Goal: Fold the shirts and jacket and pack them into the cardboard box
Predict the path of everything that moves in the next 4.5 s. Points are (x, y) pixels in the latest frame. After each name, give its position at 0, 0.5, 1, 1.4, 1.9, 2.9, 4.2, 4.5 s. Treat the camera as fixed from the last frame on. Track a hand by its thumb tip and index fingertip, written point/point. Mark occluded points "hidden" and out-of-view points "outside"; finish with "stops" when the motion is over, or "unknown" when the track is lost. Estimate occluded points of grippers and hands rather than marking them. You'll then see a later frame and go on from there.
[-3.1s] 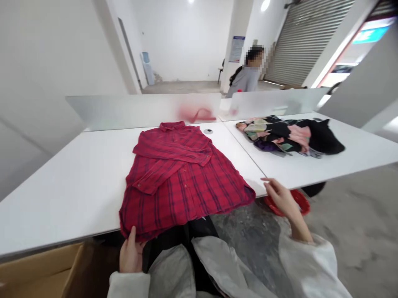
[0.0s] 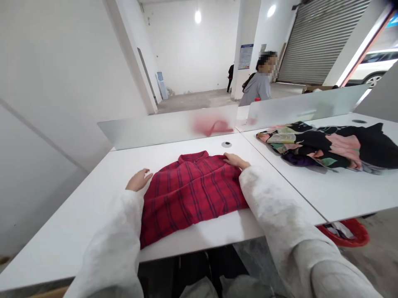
left hand: (158, 172)/(156, 172) (156, 188)/(157, 184) (159, 174)/(159, 174) (153, 168)/(151, 169) (149, 164)/(149, 164) (206, 169)/(212, 163) (192, 223)/(190, 201) (190, 221)/(191, 202)
right hand: (224, 158)/(224, 157) (228, 157)/(225, 153) (228, 157)/(227, 155) (229, 154)/(231, 155) (231, 148)/(230, 146) (199, 204)/(189, 195) (201, 207)/(190, 192) (206, 226)/(191, 207)

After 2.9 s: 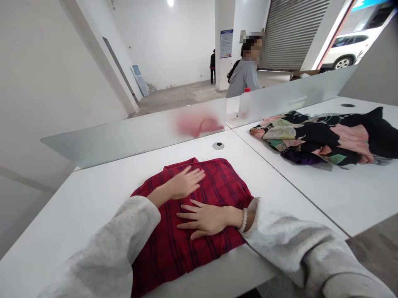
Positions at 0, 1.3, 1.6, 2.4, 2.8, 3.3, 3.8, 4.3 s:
left hand: (196, 186)/(203, 176) (185, 283)/(178, 252) (183, 269)/(181, 240) (121, 293)/(136, 253) outside/(132, 256) stops
right hand: (192, 242)/(178, 228) (196, 248)/(179, 225) (204, 277)/(182, 251) (258, 212)/(241, 201) (267, 209)/(251, 198) (277, 206)/(266, 197) (269, 215)/(267, 198) (283, 215)/(284, 204)

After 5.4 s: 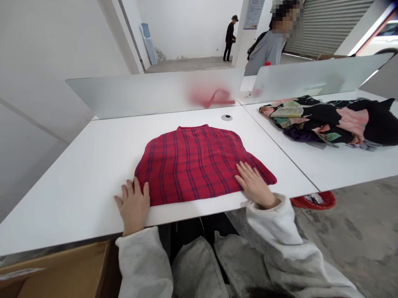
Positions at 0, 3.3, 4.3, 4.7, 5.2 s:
red plaid shirt: (196, 166) (185, 191) (187, 188) (191, 187) (186, 183)
left hand: (148, 185)/(137, 177) (141, 194)/(151, 183) (180, 151)/(180, 146) (182, 146)/(176, 139) (218, 202)/(217, 182)
right hand: (239, 179)/(231, 174) (195, 155)/(188, 151) (206, 153)/(202, 143) (215, 147)/(211, 147) (199, 166)/(192, 158)

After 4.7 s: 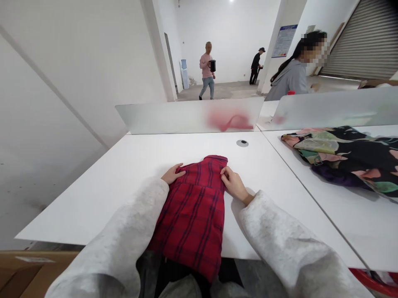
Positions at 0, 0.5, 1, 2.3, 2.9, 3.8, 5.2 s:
red plaid shirt: (193, 214) (188, 209) (190, 212) (189, 198) (189, 198) (201, 196) outside
left hand: (189, 170)/(186, 161) (214, 243)/(217, 217) (174, 224)/(173, 204) (204, 206)/(198, 191) (219, 209)/(212, 193) (183, 170)/(177, 169) unknown
right hand: (223, 175)/(220, 173) (203, 193)/(199, 182) (202, 190)/(198, 179) (191, 187)/(184, 180) (198, 171)/(193, 165) (204, 162)/(207, 155) outside

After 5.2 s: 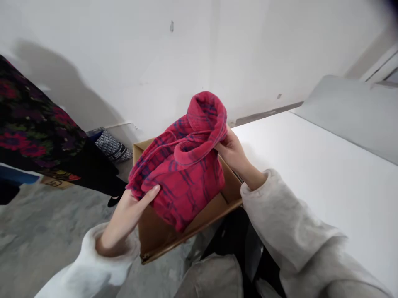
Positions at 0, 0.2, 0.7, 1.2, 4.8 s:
red plaid shirt: (183, 166) (183, 173) (191, 178) (191, 186) hidden
left hand: (159, 182)/(159, 168) (161, 181)/(161, 175) (174, 188)/(170, 184) (170, 182)/(166, 181) outside
right hand: (209, 139)/(205, 129) (200, 147)/(197, 138) (204, 163)/(201, 154) (199, 166)/(198, 157) unknown

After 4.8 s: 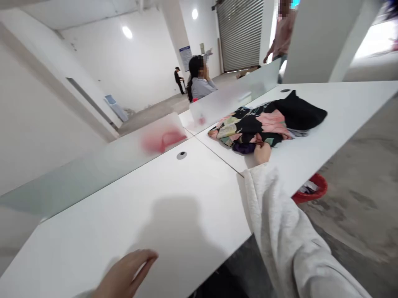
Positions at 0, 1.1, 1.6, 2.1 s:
black floral shirt: (249, 127) (218, 131) (149, 171) (65, 220)
left hand: (167, 249)/(172, 249) (201, 172)/(200, 164) unknown
right hand: (258, 144)/(255, 142) (210, 151)/(209, 153) (151, 197)/(157, 168) (120, 164)/(117, 163)

